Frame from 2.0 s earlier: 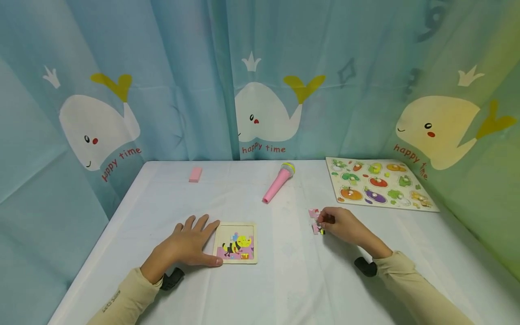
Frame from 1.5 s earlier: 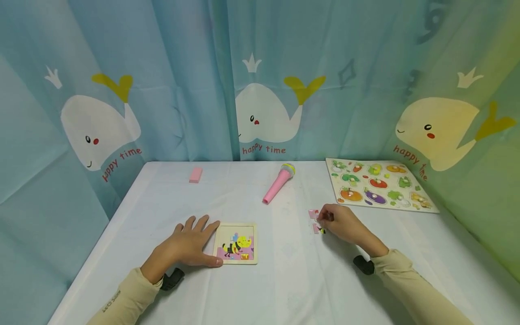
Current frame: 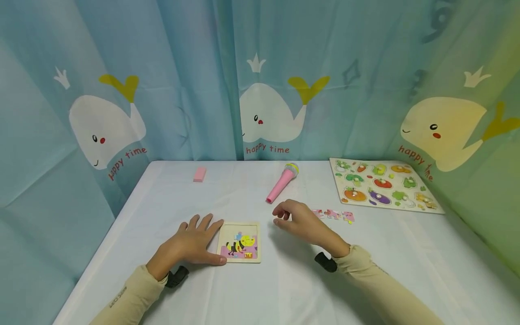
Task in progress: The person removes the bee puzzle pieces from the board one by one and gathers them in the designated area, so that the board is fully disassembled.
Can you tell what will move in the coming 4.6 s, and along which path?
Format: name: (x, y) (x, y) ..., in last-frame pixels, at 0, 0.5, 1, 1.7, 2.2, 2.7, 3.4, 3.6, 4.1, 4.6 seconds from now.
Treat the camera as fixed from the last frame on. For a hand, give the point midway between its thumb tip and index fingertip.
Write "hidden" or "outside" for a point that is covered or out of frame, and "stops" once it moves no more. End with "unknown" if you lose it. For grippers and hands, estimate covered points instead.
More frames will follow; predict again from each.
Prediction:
puzzle piece with blue wings and bee stripes: (239, 242) (239, 242) (239, 242) (238, 240) (239, 241) (240, 241) (254, 237) (264, 235) (284, 232) (303, 229)
right hand: (285, 219) (262, 229) (250, 240) (250, 242) (250, 241) (252, 233) (267, 231) (277, 228) (296, 224) (315, 221)

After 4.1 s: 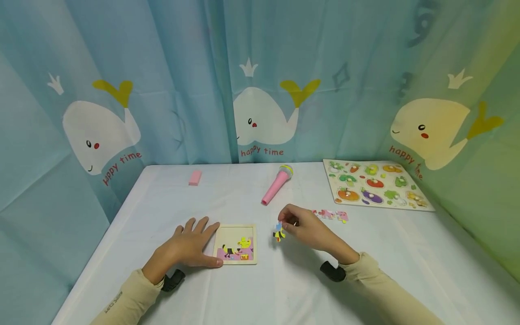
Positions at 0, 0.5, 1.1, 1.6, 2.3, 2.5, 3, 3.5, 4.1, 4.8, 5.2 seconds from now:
puzzle piece with blue wings and bee stripes: (279, 232) (298, 229) (323, 228) (333, 228) stops
right hand: (291, 224) (310, 221) (334, 221) (344, 222) (340, 221) (340, 221) (334, 216) (313, 214) (287, 219) (261, 233) (256, 240)

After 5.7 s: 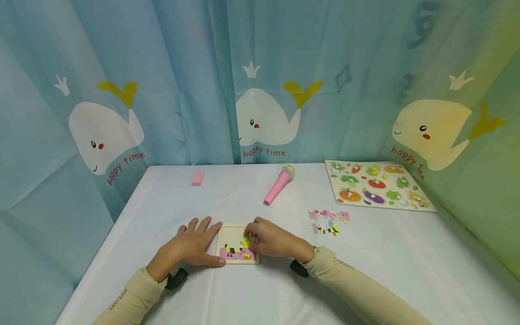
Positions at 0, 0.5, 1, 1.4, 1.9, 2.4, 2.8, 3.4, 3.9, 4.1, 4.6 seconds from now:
yellow bee head puzzle piece: (246, 243) (247, 242) (247, 240) (246, 241) (245, 241) (245, 242) (246, 242) (251, 240) (272, 238) (282, 235) (305, 230)
right hand: (258, 243) (260, 239) (260, 236) (259, 241) (260, 240) (258, 240) (259, 239) (265, 236) (285, 234) (293, 232) (316, 226)

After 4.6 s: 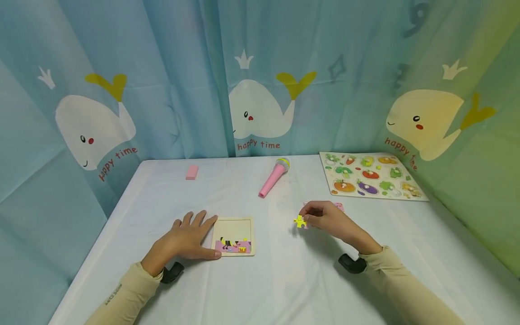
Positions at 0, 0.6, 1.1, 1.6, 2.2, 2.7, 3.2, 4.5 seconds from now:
yellow bee head puzzle piece: (300, 221) (330, 218) (339, 219) stops
right hand: (311, 217) (342, 214) (351, 216) (352, 215) (351, 212) (333, 211) (301, 213) (237, 241)

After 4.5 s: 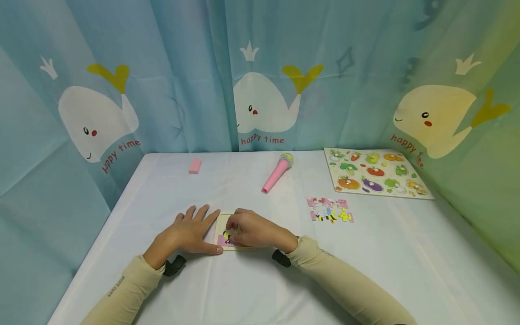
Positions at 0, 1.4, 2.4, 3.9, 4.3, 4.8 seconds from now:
pink corner puzzle piece: (223, 240) (223, 239) (221, 233) (275, 223) (296, 223) (317, 226)
right hand: (240, 236) (236, 237) (233, 230) (286, 220) (308, 220) (329, 223)

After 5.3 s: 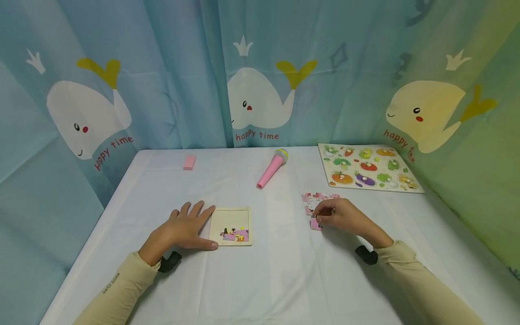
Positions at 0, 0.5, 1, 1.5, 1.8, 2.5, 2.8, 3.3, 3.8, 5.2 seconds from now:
pink puzzle piece with bee legs: (229, 236) (229, 236) (229, 236) (229, 236) (229, 236) (229, 236) (227, 235) (226, 236) (227, 237) (272, 228)
right hand: (326, 219) (323, 218) (317, 211) (288, 211) (276, 212) (247, 227) (242, 232) (241, 236) (241, 233) (287, 225)

